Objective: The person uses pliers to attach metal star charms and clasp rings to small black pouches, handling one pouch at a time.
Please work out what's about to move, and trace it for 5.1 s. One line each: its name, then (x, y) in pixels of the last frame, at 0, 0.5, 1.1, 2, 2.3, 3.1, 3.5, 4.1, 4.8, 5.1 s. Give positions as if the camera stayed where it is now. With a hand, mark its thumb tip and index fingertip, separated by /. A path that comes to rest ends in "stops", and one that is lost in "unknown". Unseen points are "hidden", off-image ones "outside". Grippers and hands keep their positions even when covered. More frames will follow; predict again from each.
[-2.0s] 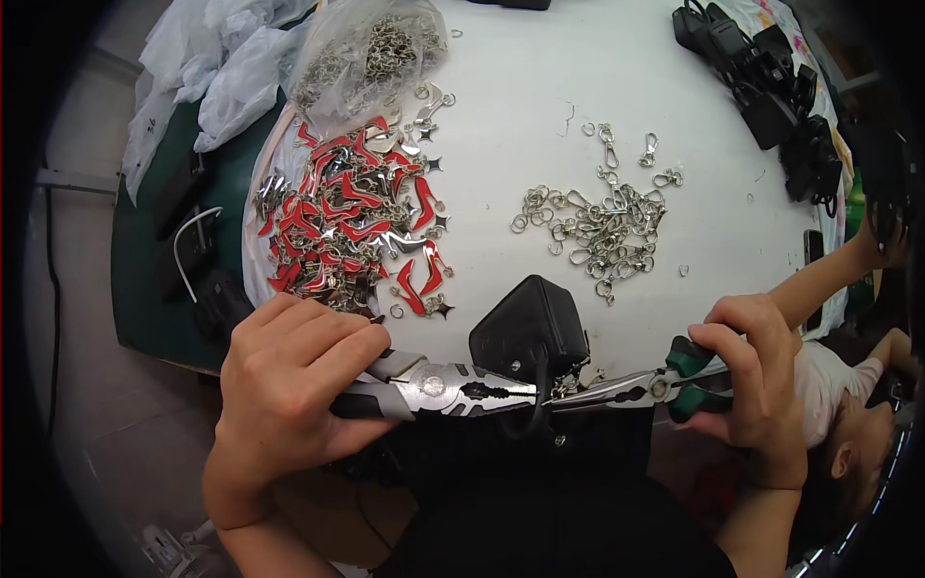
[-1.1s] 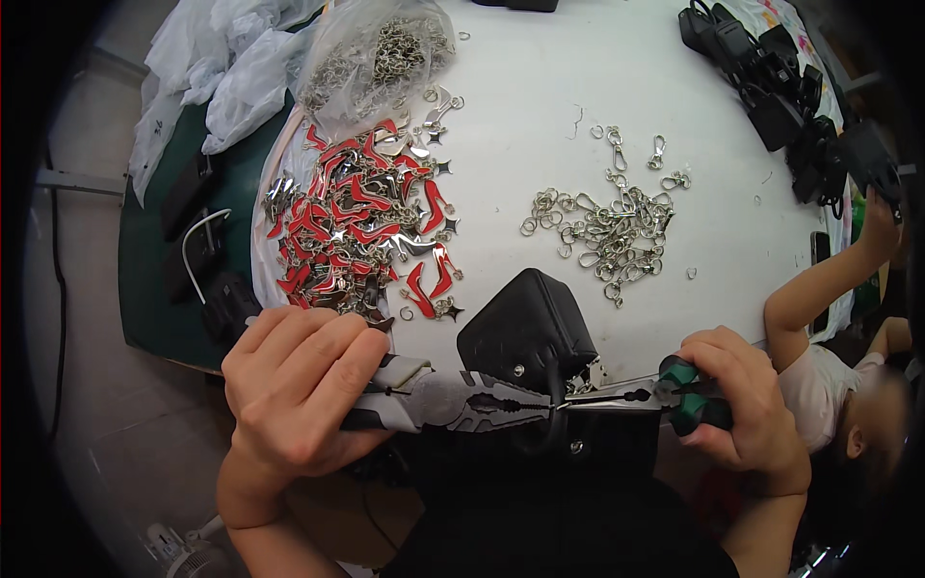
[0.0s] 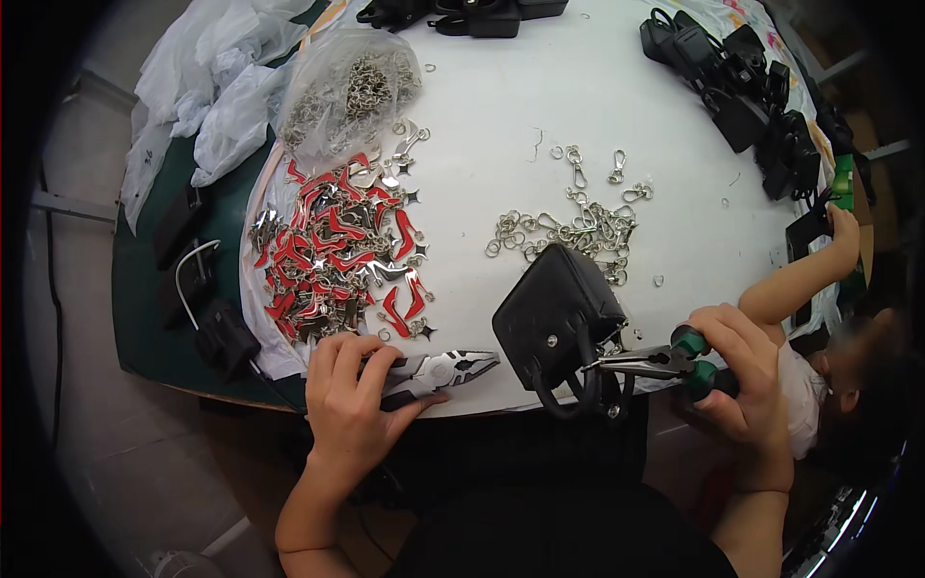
green-handled needle-nose pliers: (679, 364) (696, 277) (720, 237) stops
small black handbag pouch: (558, 318) (521, 386) (522, 443) (542, 484) (536, 499) (496, 420) (493, 435) (351, 466) hidden hidden
small silver jump ring: (556, 152) (556, 152) (556, 152) (556, 152) (556, 152) (556, 152) (556, 152) (556, 152) (649, 159) (625, 172)
left hand: (430, 395)/(393, 355) (528, 466)/(546, 320) (523, 541)/(563, 423) outside/(550, 451) outside/(553, 464) (493, 430)/(499, 355) (489, 442)/(509, 381) (341, 507)/(336, 439) (580, 176)/(559, 164) (553, 166)/(546, 162)
right hand: (676, 412)/(690, 326) (702, 314)/(698, 276) (552, 379)/(521, 351) (544, 433)/(510, 411) (545, 457)/(509, 429) (507, 421)/(500, 379) (503, 475)/(469, 423) (587, 171)/(583, 162) (654, 162)/(647, 157) (629, 174)/(621, 172)

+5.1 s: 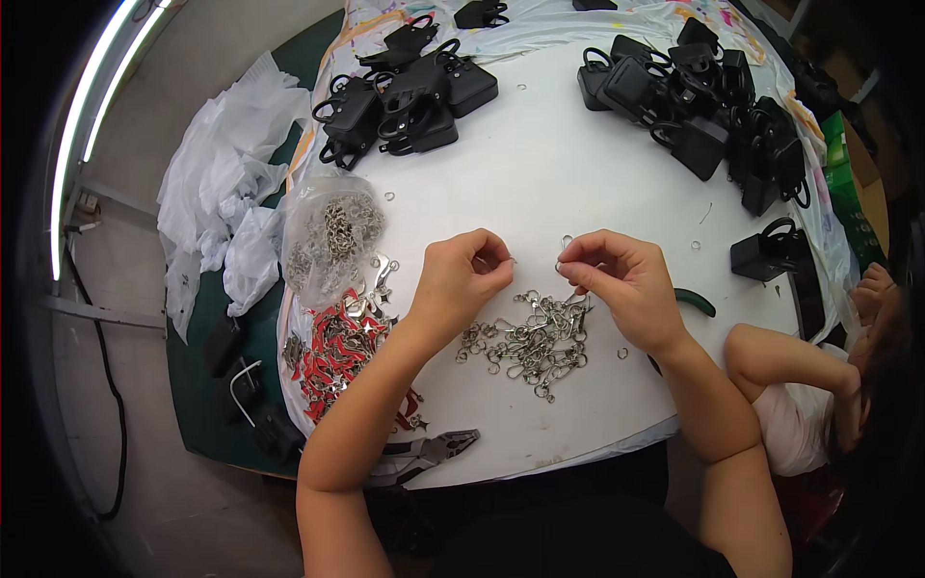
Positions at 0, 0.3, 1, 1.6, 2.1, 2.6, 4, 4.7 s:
small black handbag pouch: (353, 118) (353, 118) (353, 118) (350, 119) (465, 364) (476, 430) (450, 406) (481, 449)
silver swivel clasp with chain: (510, 266) (523, 292) (539, 303) (571, 265) (531, 392) hidden hidden hidden
small silver jump ring: (559, 266) (534, 296) (540, 297) (570, 245) (534, 378) (513, 422) (500, 412) (501, 441)
left hand: (508, 263)/(503, 260) (514, 286)/(510, 275) (531, 312)/(528, 289) (394, 115)/(383, 109) (431, 324)/(423, 282) (488, 378)/(483, 338) (474, 400)/(431, 364) (418, 472)/(390, 467)
right hand: (566, 265)/(561, 262) (544, 298)/(537, 291) (549, 300)/(542, 293) (576, 257)/(577, 249) (543, 372)/(538, 362) (519, 423)/(515, 413) (509, 410)/(514, 406) (522, 446)/(519, 440)

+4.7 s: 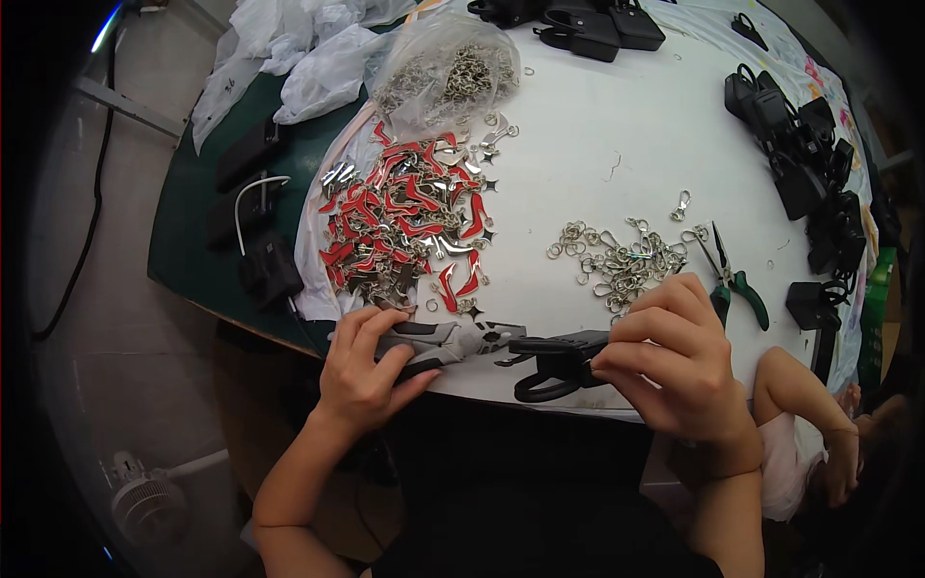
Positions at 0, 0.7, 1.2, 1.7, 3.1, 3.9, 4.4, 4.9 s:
grey-handled combination pliers: (448, 344) (472, 374) (470, 366) (459, 368) (437, 359) (416, 370) (426, 362) (426, 362)
green-handled needle-nose pliers: (730, 283) (730, 283) (730, 283) (730, 283) (648, 409) (670, 383) (676, 359) (749, 275)
small black handbag pouch: (567, 357) (577, 350) (580, 343) (580, 365) (547, 363) (558, 356) (541, 369) (562, 339)
silver swivel clasp with chain: hidden hidden hidden (599, 373) (561, 360) (600, 339) (568, 364) (603, 334)
small silver jump ring: (591, 356) (576, 385) (575, 377) (559, 389) (545, 389) (594, 368) hidden hidden
left hand: (425, 373)/(399, 355) (413, 400)/(397, 364) (405, 391)/(390, 352) (399, 374)/(393, 331) (432, 358)/(388, 290) (412, 383)/(380, 341) (516, 395)/(521, 323) (536, 385)/(573, 297)
right hand: (602, 371)/(614, 359) (595, 386)/(599, 375) (599, 385)/(599, 371) (681, 327)/(732, 265) (633, 452)/(665, 376) (656, 428)/(683, 354) (668, 400)/(681, 335) (696, 254)/(705, 213)

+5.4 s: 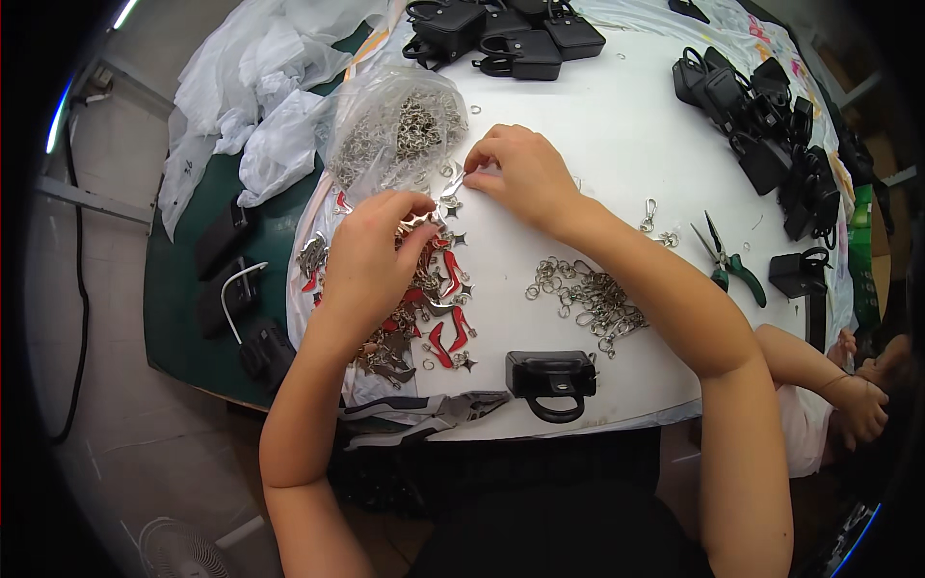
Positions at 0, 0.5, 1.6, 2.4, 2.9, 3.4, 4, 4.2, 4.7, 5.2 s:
small black handbag pouch: (551, 376) (551, 376) (551, 376) (551, 376) (563, 376) (559, 394) (561, 391) (563, 390) (567, 386) (564, 370)
high-heel shoe charm with star: (451, 188) (463, 183) (537, 233) hidden hidden hidden hidden hidden hidden hidden
small silver jump ring: (447, 171) (570, 251) (593, 277) (592, 338) (587, 442) (570, 375) (568, 353) (571, 358) (577, 380) (590, 389)
left hand: (427, 229)/(424, 207) (462, 202)/(452, 186) (546, 243)/(549, 249) (542, 427)/(518, 402) (528, 379)/(524, 353) (557, 385)/(559, 352) (566, 380)/(560, 346) (573, 386)/(565, 350) (569, 390)/(571, 363) (564, 401)/(578, 373)
right hand: (473, 177)/(473, 169) (579, 253)/(573, 243) (587, 293)/(587, 279) (593, 330)/(594, 323) (590, 448)/(589, 432) (575, 381)/(579, 368) (576, 369)/(573, 348) (576, 377)/(576, 356) (587, 393)/(587, 377) (602, 388)/(612, 383)

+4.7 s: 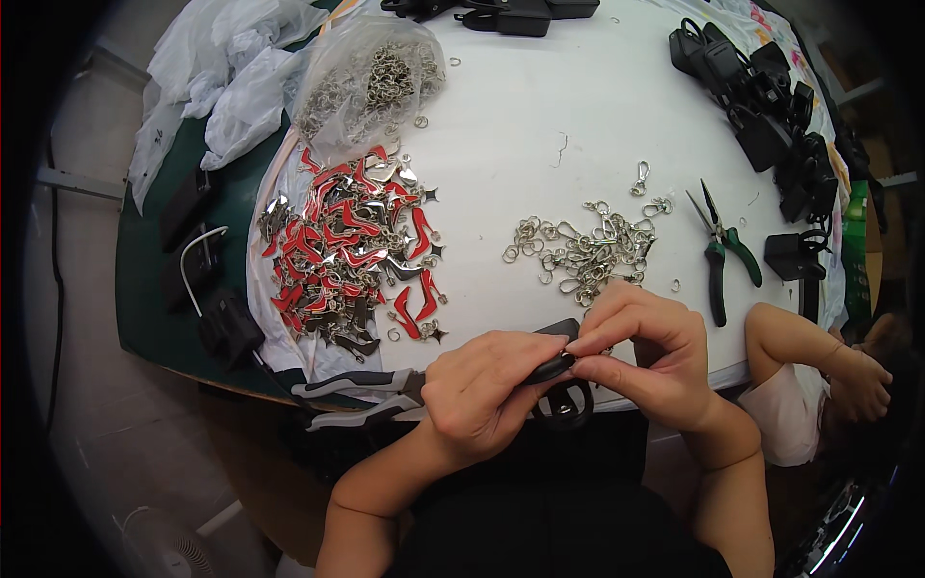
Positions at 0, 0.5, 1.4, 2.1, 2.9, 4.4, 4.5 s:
grey-handled combination pliers: (382, 397) (382, 397) (382, 397) (408, 387) (467, 431) (412, 398) (413, 402)
green-handled needle-nose pliers: (721, 241) (721, 241) (721, 241) (721, 241) (721, 241) (642, 399) (641, 406)
small black handbag pouch: (552, 361) (549, 342) (548, 341) (562, 341) (553, 377) (504, 356) (506, 353)
small silver jump ring: (567, 353) (581, 363) (585, 365) (593, 389) (582, 435) (530, 404) (531, 409)
left hand: (554, 366)/(558, 334) (548, 378)/(565, 345) (546, 387)/(570, 354) (403, 414)/(373, 393) (444, 466)/(399, 433) (427, 436)/(379, 368) (426, 428)/(378, 366)
right hand: (576, 370)/(576, 351) (592, 364)/(605, 358) (594, 372)/(609, 367) (590, 388)/(607, 376) (582, 435)/(598, 422) (637, 438)/(663, 344) (633, 451)/(657, 357)

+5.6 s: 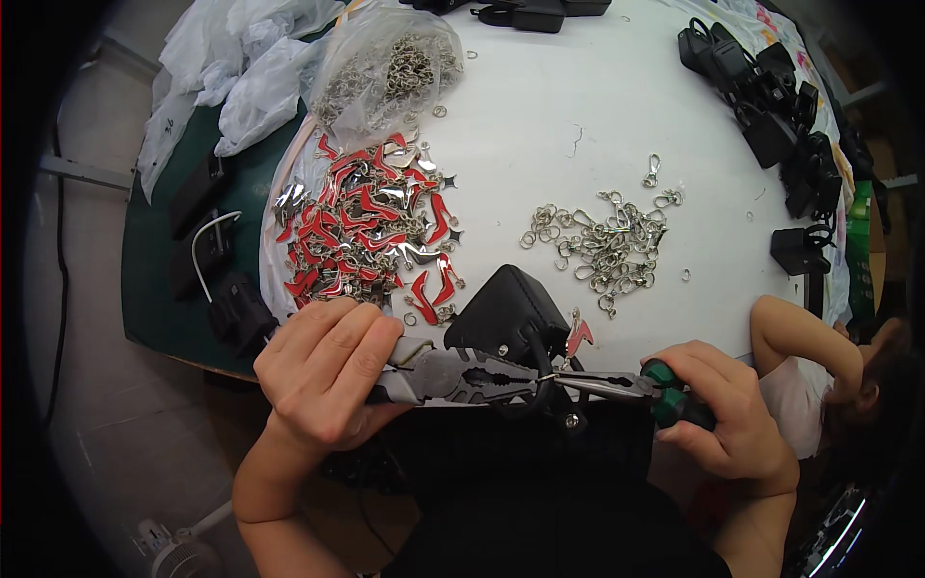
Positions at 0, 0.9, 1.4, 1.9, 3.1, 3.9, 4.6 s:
grey-handled combination pliers: (431, 374) (366, 375) (366, 375) (366, 375) (465, 391) (457, 384) (427, 383)
green-handled needle-nose pliers: (658, 392) (679, 397) (674, 386) (666, 383) (677, 381) (665, 385) (686, 373)
small black handbag pouch: (509, 325) (543, 382) (539, 390) (530, 389) (560, 339) (546, 321) (574, 321)
high-heel shoe charm with star: (578, 337) (609, 362) (601, 349) (595, 347) (625, 344) (611, 337) (640, 338)
small silver jump ring: (548, 377) (582, 432) (593, 412) (592, 408) (586, 387) (579, 378) (599, 378)
left hand: (424, 384)/(388, 318) (534, 461)/(538, 323) (541, 430)/(588, 338) (526, 424)/(551, 333) (417, 422)/(395, 388) (391, 423)/(377, 384) (417, 419)/(383, 393)
right hand: (644, 440)/(658, 358) (654, 440)/(683, 349) (651, 435)/(669, 343) (646, 428)/(657, 341) (652, 425)/(685, 339) (644, 431)/(673, 350) (666, 420)/(694, 335)

